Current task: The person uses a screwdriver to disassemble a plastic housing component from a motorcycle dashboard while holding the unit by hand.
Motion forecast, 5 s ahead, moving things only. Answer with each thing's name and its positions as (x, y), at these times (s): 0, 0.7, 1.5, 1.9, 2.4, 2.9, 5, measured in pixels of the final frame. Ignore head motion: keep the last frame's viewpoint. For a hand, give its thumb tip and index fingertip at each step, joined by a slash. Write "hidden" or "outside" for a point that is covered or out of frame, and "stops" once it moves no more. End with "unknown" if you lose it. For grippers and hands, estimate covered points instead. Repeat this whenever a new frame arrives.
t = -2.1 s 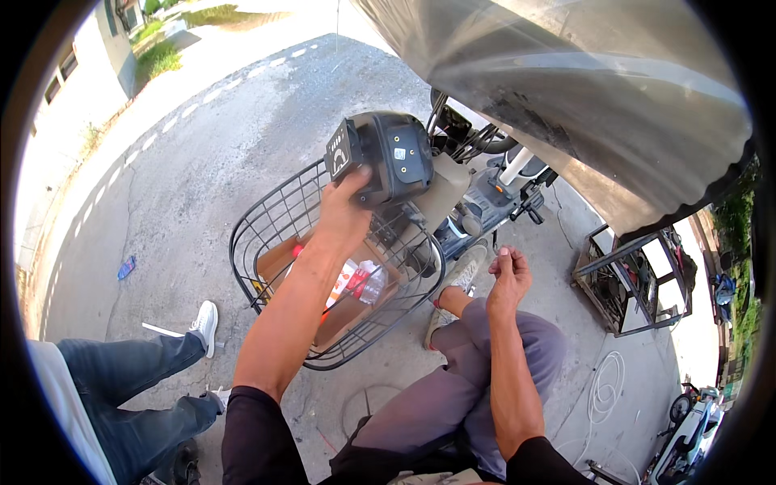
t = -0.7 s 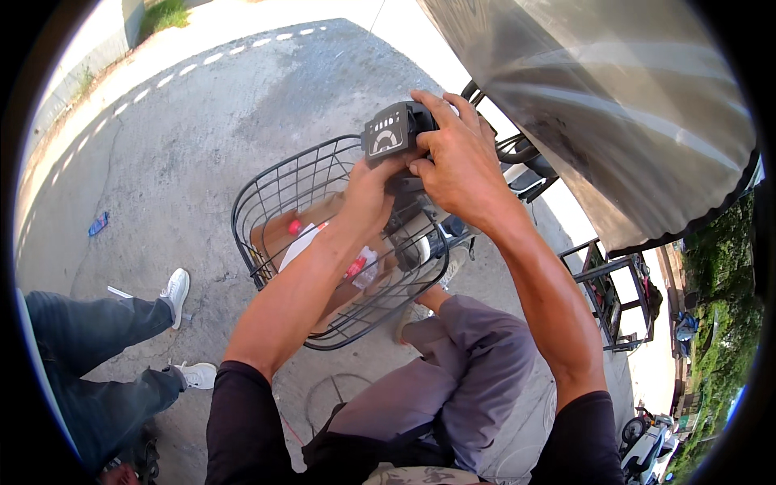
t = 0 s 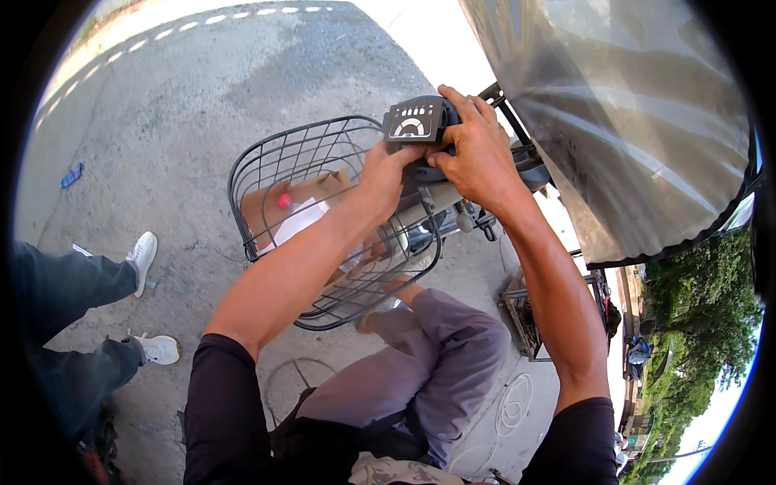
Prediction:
black dashboard housing with gauge display: (422, 135) (425, 134) (423, 134) (424, 135) (422, 134) (424, 142) (334, 87)
left hand: (421, 146)/(429, 137) (422, 141)/(426, 134) (424, 141)/(427, 134) (423, 140)/(427, 134) (419, 140)/(425, 137) (413, 136)/(418, 131) (317, 83)/(328, 82)
right hand: (437, 158)/(441, 146) (433, 156)/(438, 145) (437, 150)/(442, 143) (434, 153)/(442, 142) (435, 151)/(438, 139) (497, 204)/(498, 192) (384, 404)/(382, 407)

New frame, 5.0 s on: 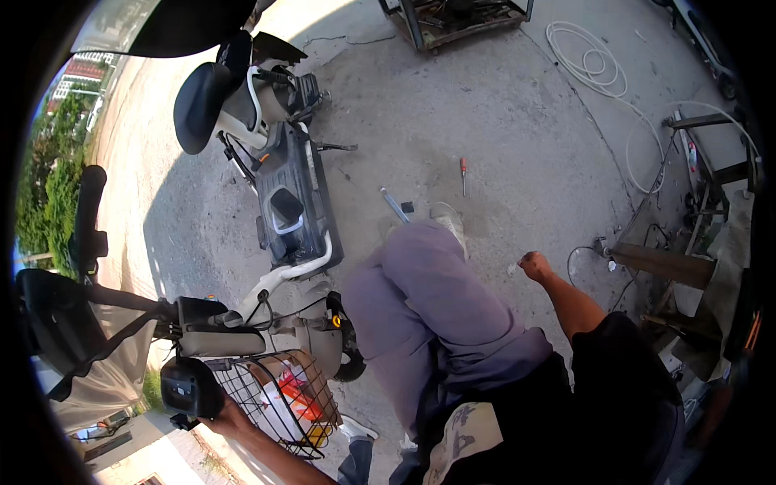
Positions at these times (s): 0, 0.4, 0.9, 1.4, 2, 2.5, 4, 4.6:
black dashboard housing with gauge display: (192, 389) (180, 415) (182, 433) (189, 399) (195, 369) stops
red-handled screwdriver: (463, 173) (463, 173) (472, 177) (483, 182) (316, 386) (199, 423) (197, 391) (196, 394)
left hand: (196, 412)/(191, 391) (187, 416)/(185, 398) (191, 444)/(188, 426) (192, 418)/(184, 400) (198, 386)/(192, 372) (203, 379)/(200, 370) (206, 372)/(201, 368) (205, 371)/(200, 368)
right hand: (517, 264)/(522, 263) (457, 202)/(463, 186) (477, 182)/(475, 172) (487, 176)/(490, 164) (347, 364)/(333, 373) (206, 425)/(190, 425) (197, 396)/(183, 384) (196, 400)/(181, 386)

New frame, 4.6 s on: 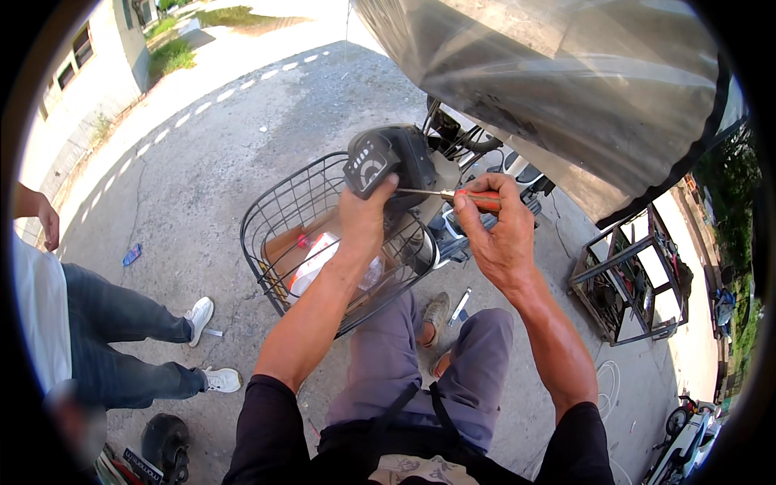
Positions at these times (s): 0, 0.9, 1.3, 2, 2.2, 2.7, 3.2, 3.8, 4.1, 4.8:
red-handled screwdriver: (449, 194) (444, 195) (442, 198) (447, 195) (446, 194) (434, 194) (425, 189) (424, 180) (433, 176) (430, 175)
right hand: (459, 200)/(476, 185) (454, 201)/(469, 186) (449, 206)/(464, 189) (456, 201)/(471, 187) (454, 200)/(470, 185) (442, 205)/(455, 184) (434, 201)/(440, 183) (433, 186)/(439, 169) (442, 175)/(449, 163) (435, 174)/(447, 162)

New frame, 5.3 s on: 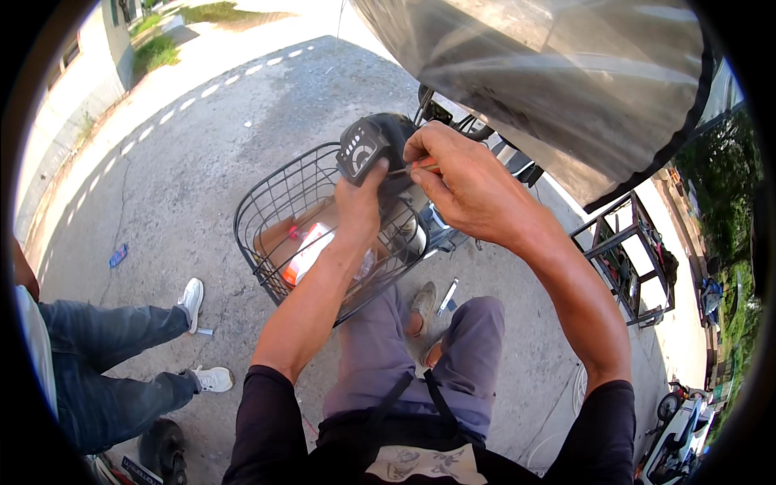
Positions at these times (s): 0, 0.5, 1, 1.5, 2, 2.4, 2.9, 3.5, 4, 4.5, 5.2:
red-handled screwdriver: (413, 166) (406, 161) (419, 168) (416, 172) (432, 173) (428, 177) (433, 183) (438, 183) (431, 186) stops
right hand: (422, 172)/(420, 158) (399, 172)/(413, 154) (424, 173)/(431, 159) (425, 176)/(429, 159) (443, 175)/(450, 162) (435, 180)/(447, 164) (437, 192)/(447, 175) (448, 178)/(452, 163) (440, 197)/(444, 176) (441, 195)/(447, 177) (440, 193)/(452, 181)

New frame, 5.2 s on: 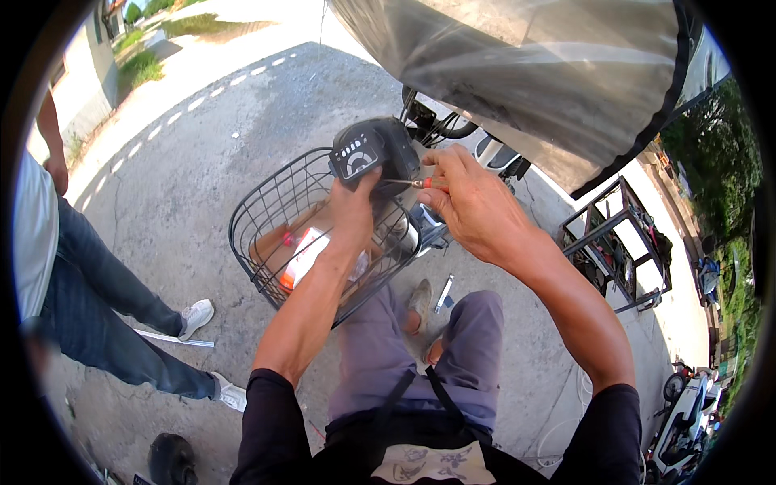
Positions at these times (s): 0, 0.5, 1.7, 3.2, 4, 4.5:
red-handled screwdriver: (420, 183) (415, 186) hidden (415, 197) (438, 188) (472, 218)
right hand: (428, 189)/(438, 176) (421, 200)/(426, 179) (405, 207)/(414, 190) (423, 204)/(431, 188) (445, 192)/(455, 186) (466, 227)/(461, 229)

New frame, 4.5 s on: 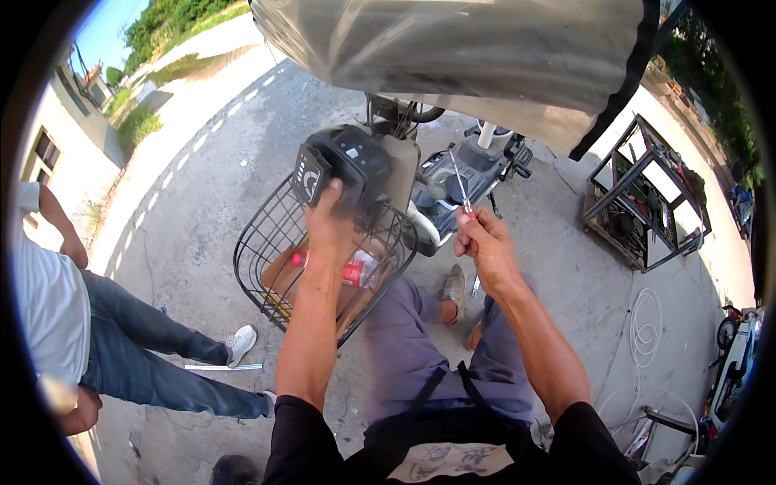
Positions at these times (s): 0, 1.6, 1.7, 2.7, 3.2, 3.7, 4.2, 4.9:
black dashboard housing with gauge display: (343, 170) (371, 182) (371, 182) (376, 182) (355, 176) (351, 178) (357, 172) (378, 191)
red-handled screwdriver: (467, 205) (430, 174) (430, 172) (432, 165) (424, 144) (394, 129) (381, 111) (364, 129)
left hand: (340, 182)/(337, 164) (372, 212)/(353, 189) (374, 207)/(353, 189) (392, 225)/(365, 157) (334, 182)/(347, 163) (311, 174)/(346, 163) (296, 179)/(345, 160) (325, 154)/(375, 162)
right hand: (462, 217)/(458, 219) (390, 196)/(404, 176) (391, 196)/(404, 177) (396, 209)/(424, 181) (393, 173)/(416, 164) (378, 176)/(367, 141) (344, 146)/(364, 119) (361, 179)/(357, 148)

